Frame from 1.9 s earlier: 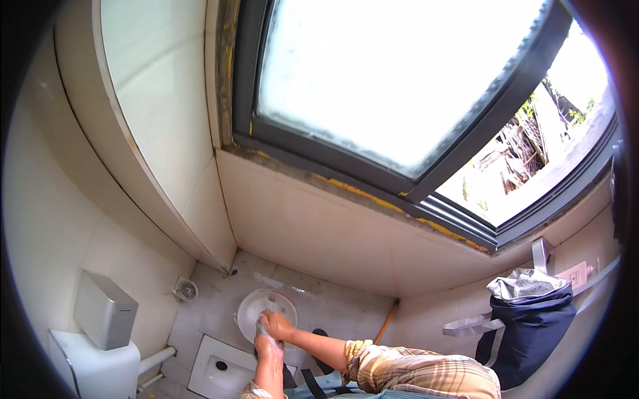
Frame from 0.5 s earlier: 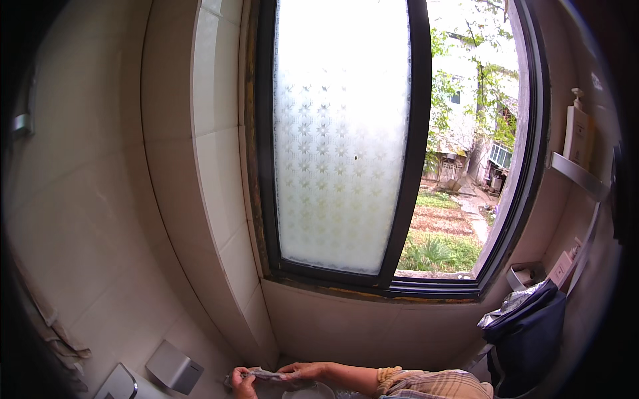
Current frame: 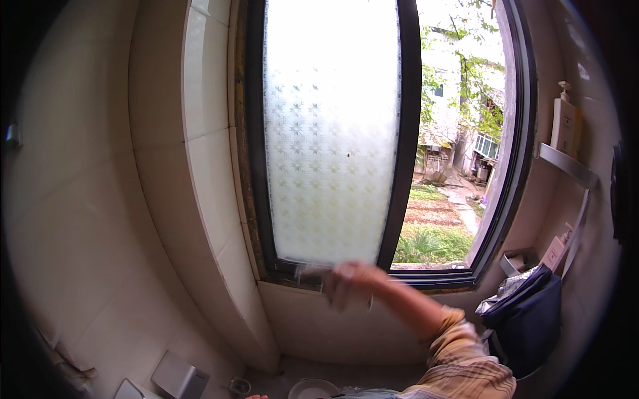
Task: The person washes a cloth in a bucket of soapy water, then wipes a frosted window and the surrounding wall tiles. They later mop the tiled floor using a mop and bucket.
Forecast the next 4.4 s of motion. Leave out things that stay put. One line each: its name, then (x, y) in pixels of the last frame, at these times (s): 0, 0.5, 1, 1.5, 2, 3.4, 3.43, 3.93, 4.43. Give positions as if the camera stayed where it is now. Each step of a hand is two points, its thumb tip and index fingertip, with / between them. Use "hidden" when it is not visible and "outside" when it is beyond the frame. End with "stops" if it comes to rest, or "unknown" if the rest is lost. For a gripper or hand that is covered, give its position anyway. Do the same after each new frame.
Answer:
grey cleaning cloth: (324, 281) (344, 105) outside outside (322, 30) (364, 84) (354, 108) (380, 106) (367, 261)
left hand: (257, 398)/(260, 398) (278, 380)/(282, 381) (292, 361)/(297, 362) (288, 364)/(293, 366) (295, 381)/(299, 383) (292, 393)/(298, 394) (292, 394)/(298, 395) (285, 396)/(289, 395) outside
right hand: (335, 267)/(334, 275) (352, 110)/(344, 95) (353, 8)/outside outside (285, 51)/(275, 40) (371, 111)/(362, 100) (367, 128)/(358, 117) (404, 124)/(389, 111) (385, 262)/(373, 258)

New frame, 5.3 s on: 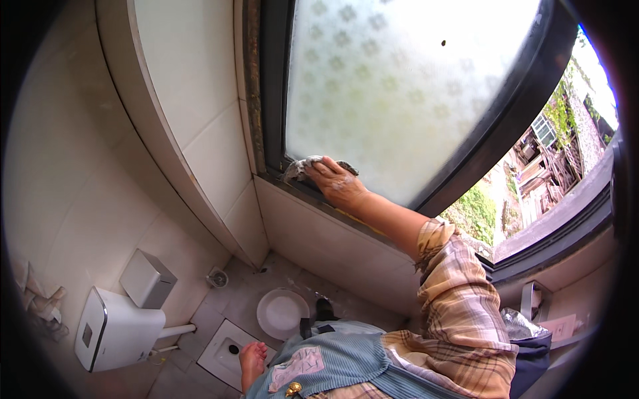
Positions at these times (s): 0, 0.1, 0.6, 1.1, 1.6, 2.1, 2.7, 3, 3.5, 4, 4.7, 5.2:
grey cleaning cloth: (305, 169) (318, 176) (358, 195) (398, 214) (562, 188) (505, 98) (489, 126) (496, 119) (488, 159) (507, 152) (498, 131) (513, 117)
black-framed frosted sliding window pane: (389, 80) (403, 81) (460, 98) (476, 106) (478, 90) (479, 83) (473, 80) (477, 84) (476, 86) (521, 88) stops
left hand: (255, 343)/(255, 342) (255, 343)/(257, 343) (255, 322)/(256, 320) (275, 267)/(267, 252) (338, 117)/(308, 96) (333, 114)/(321, 106) (332, 117)/(324, 110) (340, 116)/(328, 110) (346, 117)/(329, 111) (505, 154)/(527, 129) (500, 145)/(529, 124) (487, 123)/(502, 93)
right hand: (323, 186)/(310, 169) (338, 193)/(324, 176) (376, 213)/(361, 198) (403, 234)/(392, 225) (557, 187)/(562, 177) (512, 136)/(505, 121) (498, 157)/(491, 143) (501, 133)/(494, 117) (492, 167)/(483, 153) (512, 163)/(503, 148) (505, 156)/(493, 139) (531, 118)/(514, 102)

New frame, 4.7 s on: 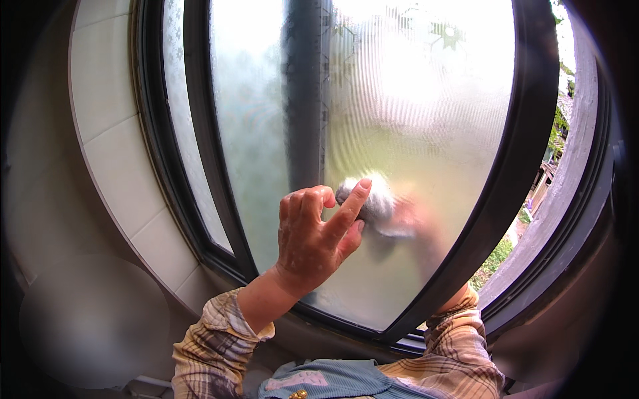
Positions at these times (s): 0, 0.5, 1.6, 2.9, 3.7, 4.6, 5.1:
grey cleaning cloth: (373, 201) (379, 179) hidden (424, 134) (569, 50) hidden outside
black-framed frosted sliding window pane: (354, 145) (354, 145) (350, 66) (369, 76) (367, 82) (384, 84) (373, 90)
left hand: (350, 224)/(364, 187) (303, 209)/(295, 172) (218, 153)/(199, 142) (225, 149)/(201, 139) (228, 150)/(204, 138) (247, 146)/(219, 135) (241, 147)/(214, 136)
right hand: (388, 228)/(372, 213) (408, 168)/(382, 159) unknown

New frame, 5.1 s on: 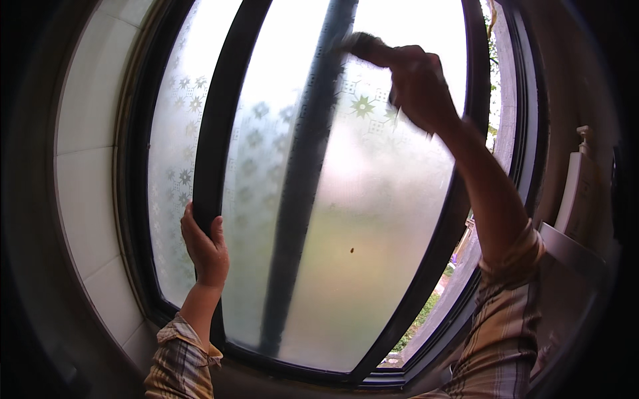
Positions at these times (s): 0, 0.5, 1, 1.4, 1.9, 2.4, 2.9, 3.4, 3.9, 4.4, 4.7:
grey cleaning cloth: (371, 50) (252, 191) (294, 21) (314, 7) (279, 122) (256, 243) (256, 363) (227, 377) (275, 363) (261, 253) (242, 332)
black-framed frosted sliding window pane: (341, 185) (350, 185) (350, 181) (360, 176) (351, 219) (344, 245) (334, 292) stops
left hand: (217, 217)/(192, 201) (234, 219)/(209, 204) (253, 229)/(228, 214) (259, 231)/(233, 216) (259, 227)/(235, 214) (223, 216)/(235, 222) (207, 276)/(213, 271) (238, 382)/(238, 372) outside/(235, 395) outside (222, 392)/(223, 388)
right hand: (393, 70)/(376, 56) (291, 191)/(278, 180) (300, 49)/(298, 30) (321, 31)/(308, 11) (289, 41)/(289, 23) (262, 284)/(246, 261) (268, 349)/(254, 341) (249, 376)/(248, 375) (289, 333)/(285, 336) (244, 284)/(245, 263) (251, 350)/(240, 335)

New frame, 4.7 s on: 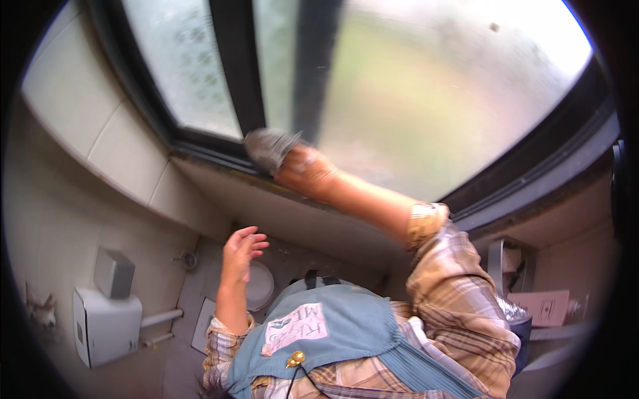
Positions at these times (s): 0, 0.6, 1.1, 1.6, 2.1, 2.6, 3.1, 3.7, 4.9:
grey cleaning cloth: (270, 150) (272, 176) (303, 178) (407, 215) (394, 207) outside hidden hidden hidden
black-framed frosted sliding window pane: (414, 85) (427, 95) (427, 91) (365, 93) hidden hidden hidden hidden hidden
left hand: (252, 235)/(254, 229) (246, 100)/(206, 89) (252, 95)/(219, 88) (309, 111)/(271, 96) (258, 195)/(245, 175) (205, 263)/(203, 259) (206, 280)/(204, 278) (214, 257)/(210, 256) (217, 259)/(217, 257)
right hand: (282, 173)/(266, 154) (273, 200)/(265, 182) (304, 201)/(304, 198) (403, 233)/(395, 210) (413, 213)/(414, 186) outside unknown

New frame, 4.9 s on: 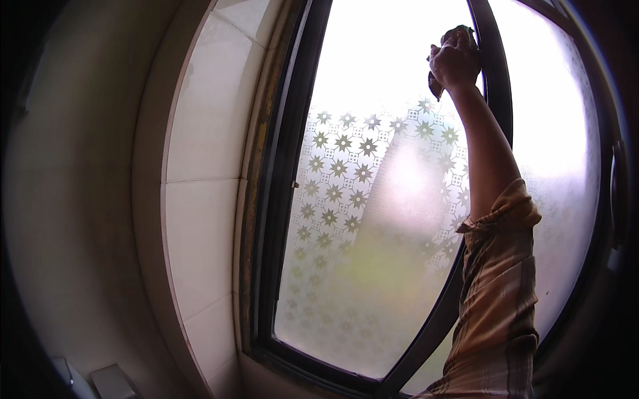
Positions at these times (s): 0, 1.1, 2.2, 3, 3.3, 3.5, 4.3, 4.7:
grey cleaning cloth: (453, 42) (360, 57) (324, 229) (309, 357) (215, 226) (168, 250) (211, 259) (237, 320)
right hand: (440, 43)/(456, 35) (332, 65)/(334, 69) (328, 235)/(322, 218) (308, 351)/(304, 349) (227, 203)/(226, 171) (188, 229)/(194, 210) (207, 245)/(217, 226) (227, 321)/(232, 305)

